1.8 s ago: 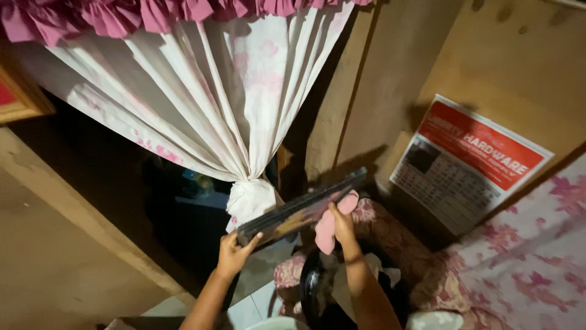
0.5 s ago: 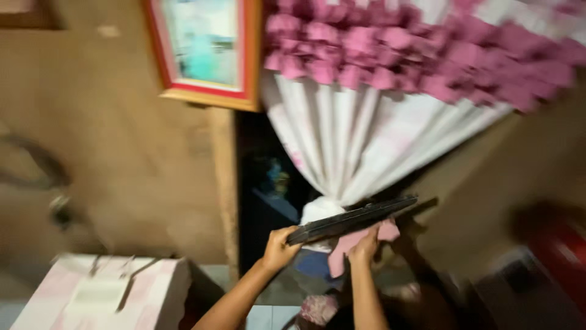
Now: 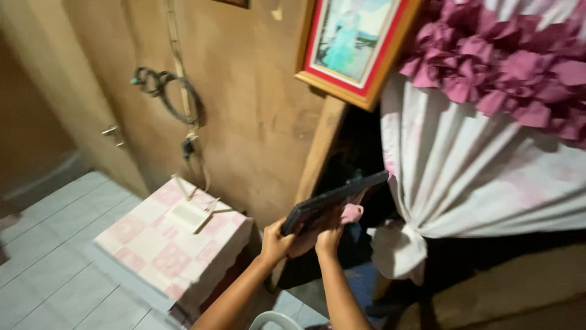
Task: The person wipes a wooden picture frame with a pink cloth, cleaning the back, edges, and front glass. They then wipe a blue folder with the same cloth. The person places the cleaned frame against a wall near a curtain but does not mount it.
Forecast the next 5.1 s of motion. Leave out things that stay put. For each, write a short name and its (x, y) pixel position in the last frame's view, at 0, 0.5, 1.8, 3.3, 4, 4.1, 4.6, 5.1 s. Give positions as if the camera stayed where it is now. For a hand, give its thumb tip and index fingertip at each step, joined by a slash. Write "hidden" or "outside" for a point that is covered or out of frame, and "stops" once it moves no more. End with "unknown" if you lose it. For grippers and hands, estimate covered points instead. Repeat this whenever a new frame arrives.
black picture frame with girl's portrait: (334, 205) (255, 192) (182, 206) (208, 196) (212, 200) (214, 201) (218, 203) (259, 216)
pink cloth: (346, 216) (263, 203) (201, 205) (211, 216) (215, 232) (220, 225) (221, 229) (255, 237)
left hand: (298, 228)/(296, 219) (229, 219)/(226, 211) (152, 240)/(149, 231) (176, 228)/(178, 218) (179, 229)/(178, 225) (183, 231)/(181, 227) (187, 243)/(189, 231) (221, 255)/(224, 239)
right hand: (334, 212)/(331, 203) (255, 199)/(254, 195) (193, 201)/(192, 198) (205, 213)/(203, 210) (221, 210)/(216, 212) (226, 207)/(221, 209) (233, 200)/(230, 195) (272, 216)/(268, 208)

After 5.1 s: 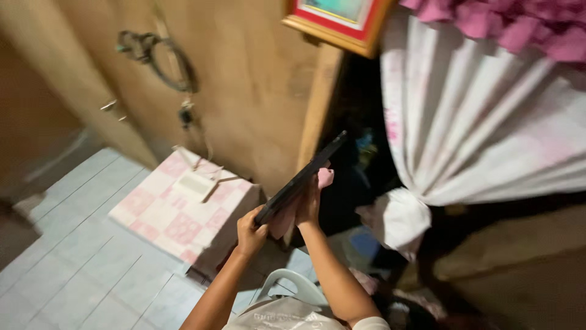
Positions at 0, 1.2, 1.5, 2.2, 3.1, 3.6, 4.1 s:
black picture frame with girl's portrait: (300, 180) outside outside outside outside outside outside
pink cloth: (298, 202) outside outside outside outside outside outside
left hand: (265, 222)/(266, 206) (518, 316)/(529, 310) outside/(574, 329) outside outside unknown
right hand: (315, 179)/(308, 169) outside outside outside outside outside outside

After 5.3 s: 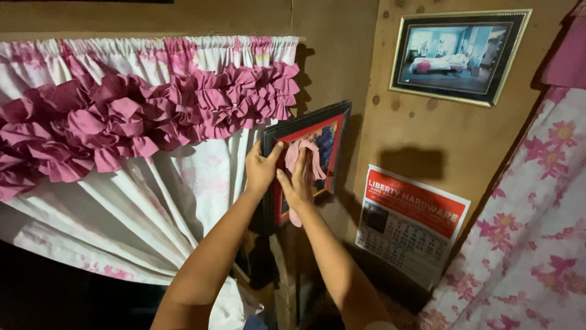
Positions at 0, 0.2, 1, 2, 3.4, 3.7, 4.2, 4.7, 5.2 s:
black picture frame with girl's portrait: (307, 165) (305, 160) (328, 142) (332, 131) (315, 132) (318, 121) (318, 126) (317, 122) (313, 125)
pink cloth: (304, 163) (306, 163) (322, 158) (327, 146) (314, 140) (317, 129) (315, 130) (313, 125) (310, 126)
left hand: (281, 145)/(276, 145) (283, 146)/(280, 146) (307, 127)/(301, 121) (315, 120)/(304, 110) (260, 101)/(251, 75) (255, 93)/(247, 66) (253, 96)/(250, 67) (255, 98)/(251, 69) (248, 98)/(250, 65)
right hand: (281, 169)/(305, 148) (295, 164)/(319, 152) (274, 168)/(317, 148) (291, 152)/(313, 134) (286, 151)/(297, 121) (288, 142)/(299, 111) (288, 140)/(299, 109) (285, 137)/(298, 107) (282, 138)/(296, 107)

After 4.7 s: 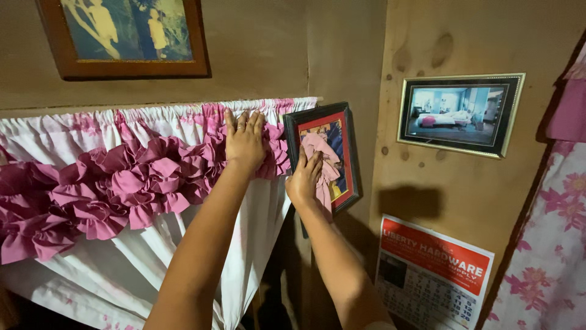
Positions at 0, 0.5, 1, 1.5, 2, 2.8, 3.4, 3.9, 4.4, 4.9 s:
black picture frame with girl's portrait: (323, 161) (319, 164) (318, 166) (315, 166) (317, 163) (311, 165) (312, 167) (337, 178) stops
pink cloth: (320, 164) (317, 165) (316, 166) (314, 165) (314, 164) (307, 165) (307, 179) (324, 232) (254, 299) outside
left hand: (262, 139)/(259, 113) (256, 139)/(258, 109) (263, 141)/(261, 103) (254, 134)/(259, 105) (259, 137)/(260, 100) (268, 146)/(264, 106) (277, 205)/(278, 175) (300, 284)/(291, 253) outside/(234, 318) outside
right hand: (292, 176)/(304, 147) (288, 177)/(302, 147) (288, 178)/(301, 149) (287, 178)/(301, 150) (284, 177)/(300, 149) (275, 182)/(297, 154) (281, 192)/(298, 171) (312, 240)/(322, 221) (247, 312)/(258, 289) outside

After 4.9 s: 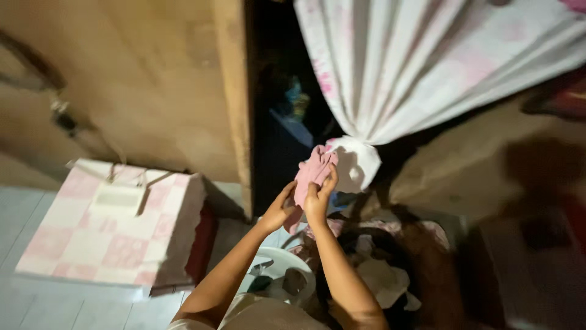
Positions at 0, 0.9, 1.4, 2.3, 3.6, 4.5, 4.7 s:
pink cloth: (313, 176) (320, 195) (228, 216) (48, 286) outside outside outside
left hand: (296, 206)/(295, 181) (315, 193)/(312, 193) (224, 221)/(227, 212) (34, 296)/(51, 287) outside outside outside
right hand: (313, 183)/(331, 164) (320, 184)/(332, 170) (234, 208)/(241, 194) (43, 273)/(45, 251) outside outside outside

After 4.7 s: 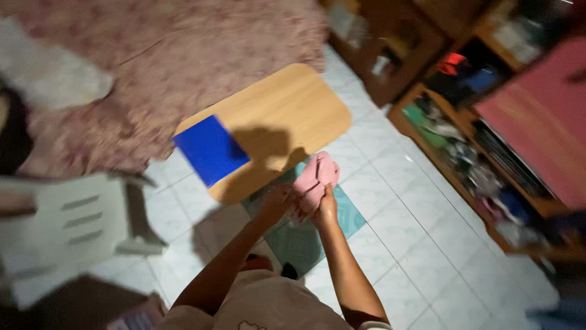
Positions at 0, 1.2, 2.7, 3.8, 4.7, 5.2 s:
pink cloth: (315, 182) (224, 121) (219, 107) (186, 182) (203, 164) (201, 143)
blue folder: (211, 149) (193, 124) (202, 119) (244, 190) (185, 171) (182, 187)
left hand: (293, 199)/(293, 187) (208, 164)/(195, 168) (214, 144)/(210, 141) (262, 216)/(235, 216) (230, 192)/(207, 194) (227, 210)/(203, 214)
right hand: (328, 182)/(314, 176) (227, 109)/(221, 119) (216, 101)/(217, 111) (201, 187)/(190, 177) (218, 168)/(210, 161) (207, 155)/(204, 156)

